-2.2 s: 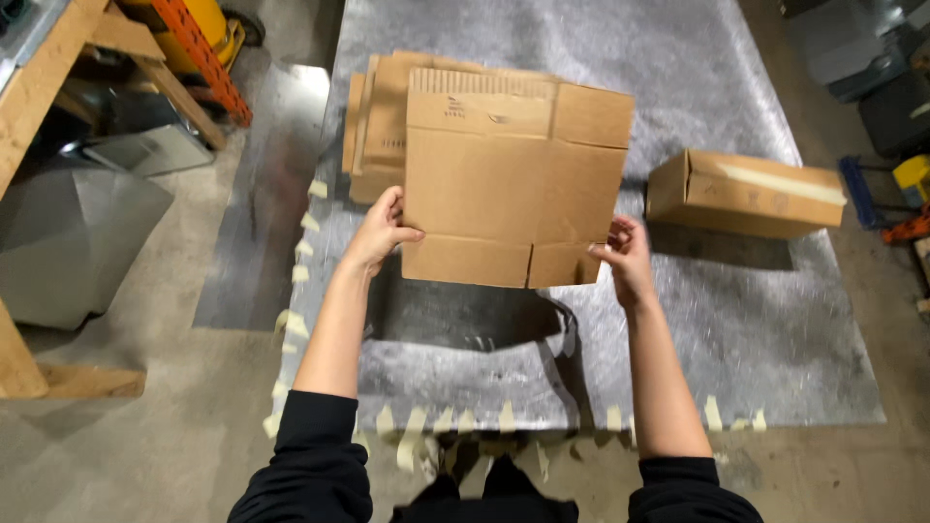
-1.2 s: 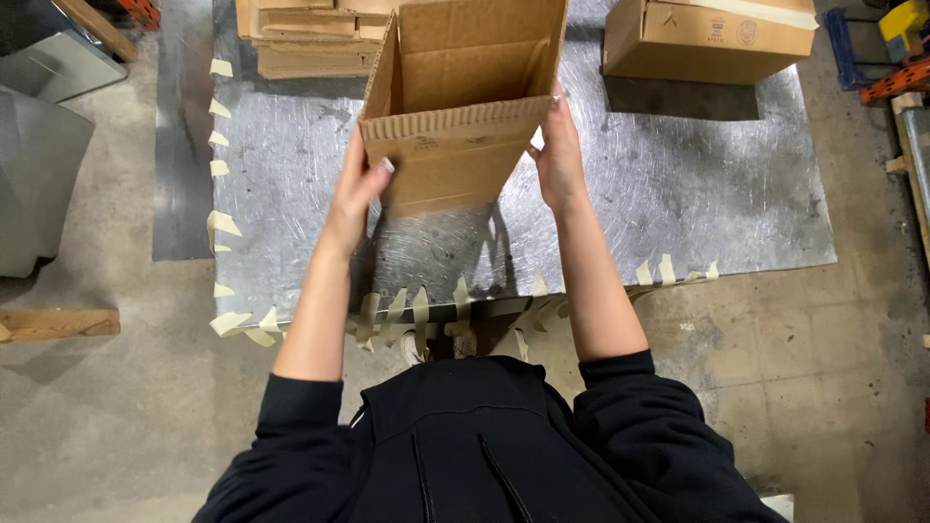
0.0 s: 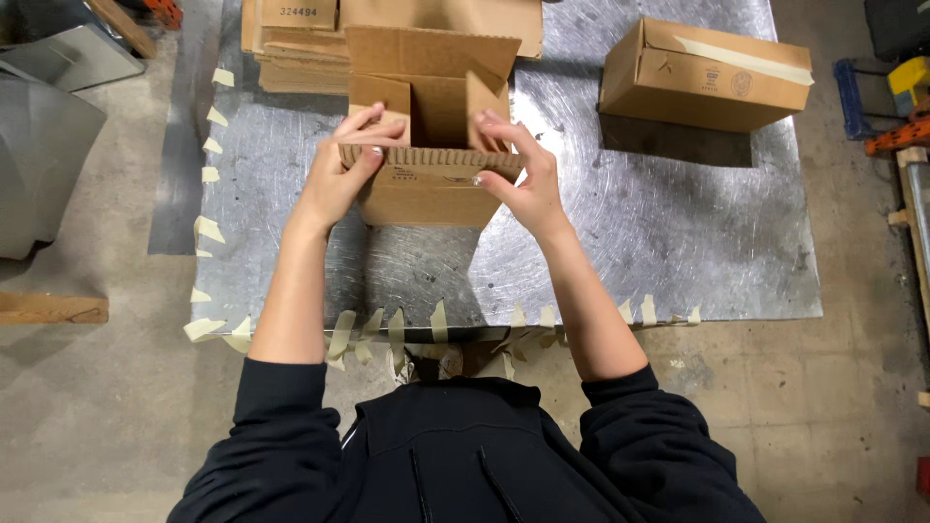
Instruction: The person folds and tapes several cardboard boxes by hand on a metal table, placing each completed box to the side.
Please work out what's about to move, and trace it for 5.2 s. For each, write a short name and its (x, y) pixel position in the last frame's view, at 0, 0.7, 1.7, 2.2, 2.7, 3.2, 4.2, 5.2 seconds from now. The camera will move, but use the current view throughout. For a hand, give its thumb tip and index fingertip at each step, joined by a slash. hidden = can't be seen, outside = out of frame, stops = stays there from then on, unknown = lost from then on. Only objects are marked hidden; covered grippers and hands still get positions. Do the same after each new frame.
small cardboard box: (432, 138) (446, 137) (438, 149) (439, 162) (436, 169) (440, 159) (434, 156) (442, 152)
masking tape strip: (341, 334) (341, 334) (341, 334) (341, 334) (341, 334) (356, 337) (440, 119) (448, 128)
left hand: (377, 150)/(408, 144) (440, 80)/(428, 8) (440, 135)/(449, 113) (436, 132)/(449, 109) (442, 145)/(449, 124) (446, 143)/(456, 113) (435, 111)/(416, 121) (430, 118)/(418, 128)
right hand: (477, 172)/(484, 131) (471, 151)/(530, 79) (497, 315)/(493, 307) (544, 350)/(550, 345) (355, 355)/(358, 349) (350, 343)/(355, 349) (450, 130)/(463, 134) (459, 132)/(476, 119)

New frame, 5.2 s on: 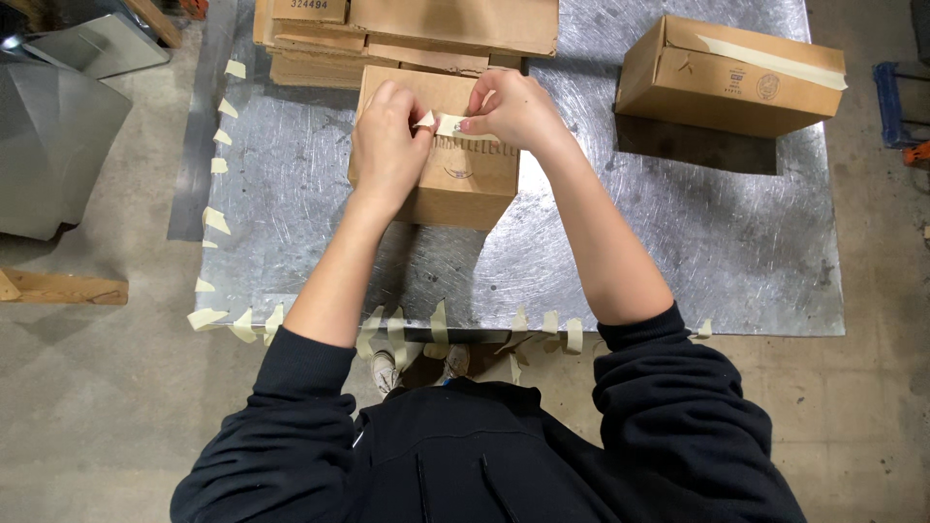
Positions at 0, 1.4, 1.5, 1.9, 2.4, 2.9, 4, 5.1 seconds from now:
masking tape strip: (448, 125) (445, 128) (447, 130) (448, 123) (447, 127) (448, 129) (434, 225) hidden
left hand: (429, 114)/(416, 125) (395, 111)/(361, 80) (393, 113)/(361, 85) (403, 92)/(367, 79) (401, 103)/(369, 89) (433, 116)/(374, 95) (366, 192)/(360, 184) (375, 224)/(333, 152)
right hand: (459, 130)/(476, 116) (496, 135)/(523, 116) (502, 130)/(523, 116) (494, 104)/(520, 116) (499, 117)/(522, 113) (469, 125)/(520, 115) (474, 234)/(507, 182) (469, 227)/(520, 160)

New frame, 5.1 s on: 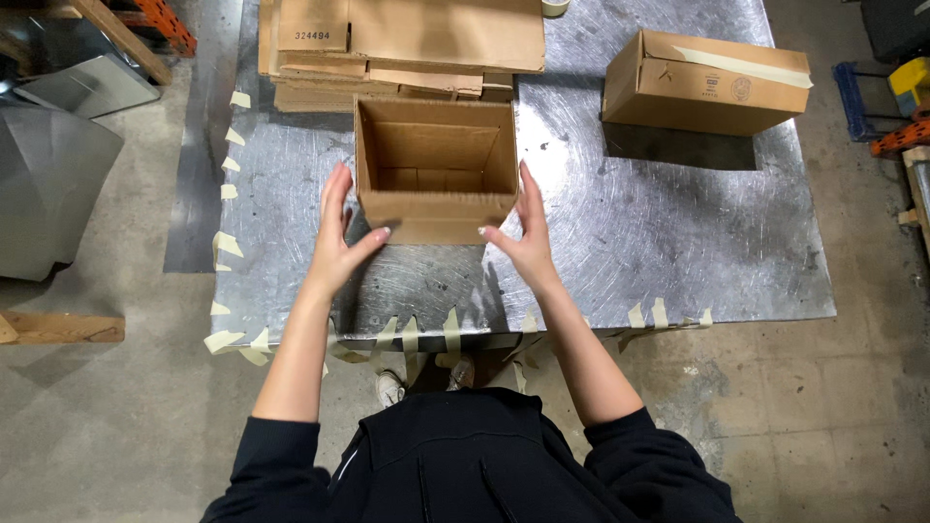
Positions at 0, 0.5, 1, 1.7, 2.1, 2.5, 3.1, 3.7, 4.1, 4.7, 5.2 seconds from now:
masking tape strip: (285, 342) (285, 342) (285, 342) (285, 342) (285, 342) (292, 351) (280, 385) (443, 176) (435, 153) stops
left hand: (391, 234)/(348, 168) (394, 207)/(389, 188) (415, 122)/(402, 77) (440, 184)/(446, 167) (287, 284)/(297, 275) (297, 358)/(285, 353) (290, 354)/(285, 358) (421, 141)/(385, 122) (424, 148)/(404, 128) (428, 159)/(419, 142) (425, 166)/(408, 129)
right hand: (480, 231)/(523, 166) (466, 212)/(479, 186) (463, 199)/(518, 142) (452, 190)/(450, 167) (442, 187)/(457, 161) (444, 185)/(456, 157) (448, 184)/(458, 156) (462, 189)/(462, 173) (445, 163)/(460, 176) (454, 159)/(470, 160) (456, 167)/(475, 156)

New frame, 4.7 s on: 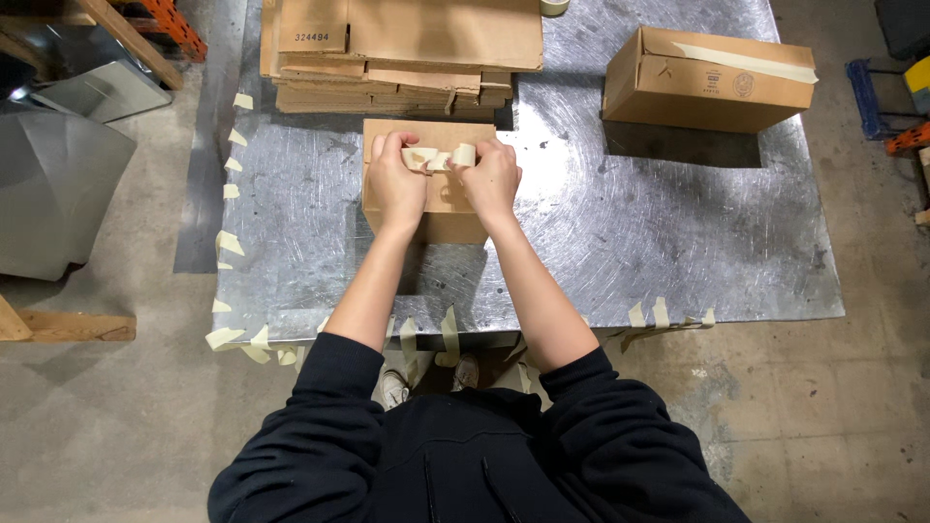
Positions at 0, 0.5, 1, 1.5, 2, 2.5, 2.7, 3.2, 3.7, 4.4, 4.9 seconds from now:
small cardboard box: (430, 182) (430, 182) (432, 183) (433, 184) (435, 180) (431, 180) (431, 181) (431, 177) (552, 173) (796, 169) (809, 156)
masking tape strip: (439, 158) (435, 159) (433, 167) (433, 168) (434, 159) (435, 165) (436, 167) (433, 154) (556, 162) (809, 158) (821, 146)
left hand: (425, 161)/(415, 143) (422, 168)/(404, 130) (383, 158)/(352, 136) (363, 162)/(358, 163) (349, 152)/(336, 144) (418, 163)/(358, 128) (404, 162)/(360, 133) (359, 173)/(359, 164) (495, 191)/(480, 163) (757, 186)/(738, 160) (776, 182)/(748, 156)
right hand: (450, 160)/(466, 161) (452, 168)/(471, 157) (487, 161)/(513, 154) (500, 162)/(502, 165) (513, 183)/(521, 179) (453, 159)/(504, 141) (472, 162)/(497, 148) (491, 189)/(506, 187) (589, 217)/(610, 206) (839, 200)/(858, 199) (854, 178)/(872, 178)

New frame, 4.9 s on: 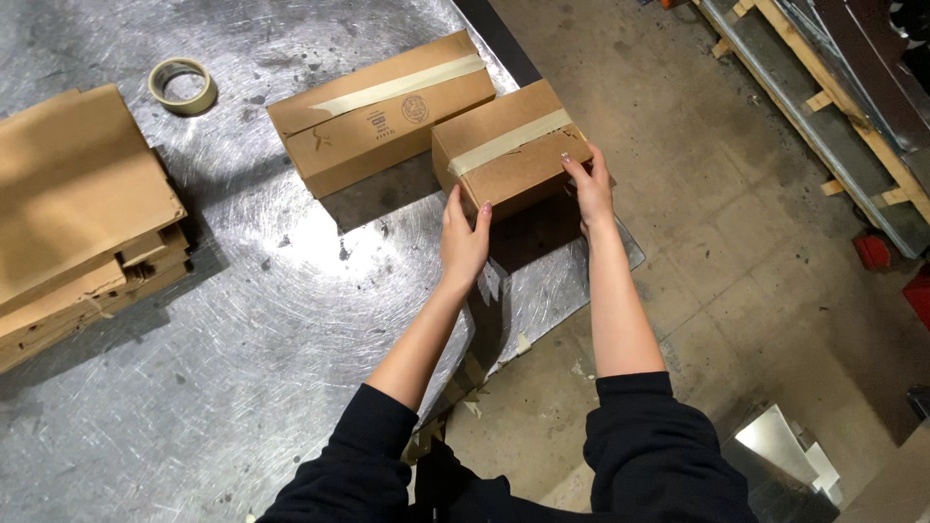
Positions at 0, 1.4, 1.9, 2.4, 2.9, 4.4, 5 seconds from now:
long cardboard box printed 324494: (70, 196) (70, 196) (81, 185) (94, 207) (161, 317) (191, 367) (198, 361)
left hand: (487, 204)/(455, 183) outside outside outside outside outside (23, 462)/outside
right hand: (559, 155)/(580, 140) (166, 257)/(155, 228) (165, 174)/(211, 143) (154, 221)/(180, 185) (245, 371)/(263, 324) (199, 436)/(195, 393) (212, 405)/(233, 333)

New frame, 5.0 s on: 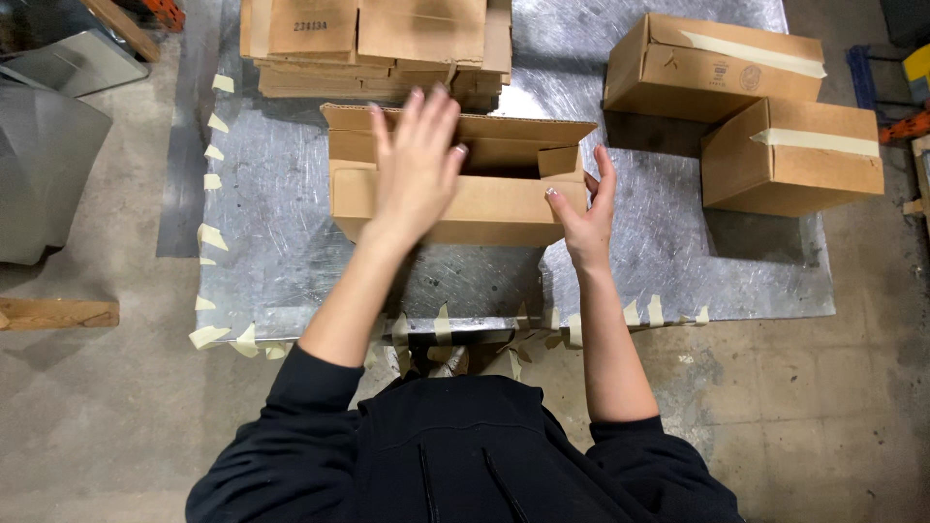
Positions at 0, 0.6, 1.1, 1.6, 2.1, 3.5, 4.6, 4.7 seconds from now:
masking tape strip: (442, 325) (442, 325) (442, 325) (442, 325) (444, 332) (444, 347) (455, 150) (457, 150)
left hand: (456, 145)/(452, 100) (471, 185)/(475, 160) (470, 165)/(474, 156) (462, 166)/(477, 156) (458, 166)/(475, 158) (447, 164)/(471, 147) (407, 119)/(404, 136) (411, 121)/(406, 138)
right hand: (553, 192)/(598, 151) (523, 188)/(529, 163) (526, 206)/(530, 174) (551, 338)/(556, 334) (440, 349)/(457, 346) (466, 362)/(469, 356) (497, 175)/(483, 144) (508, 171)/(496, 141)

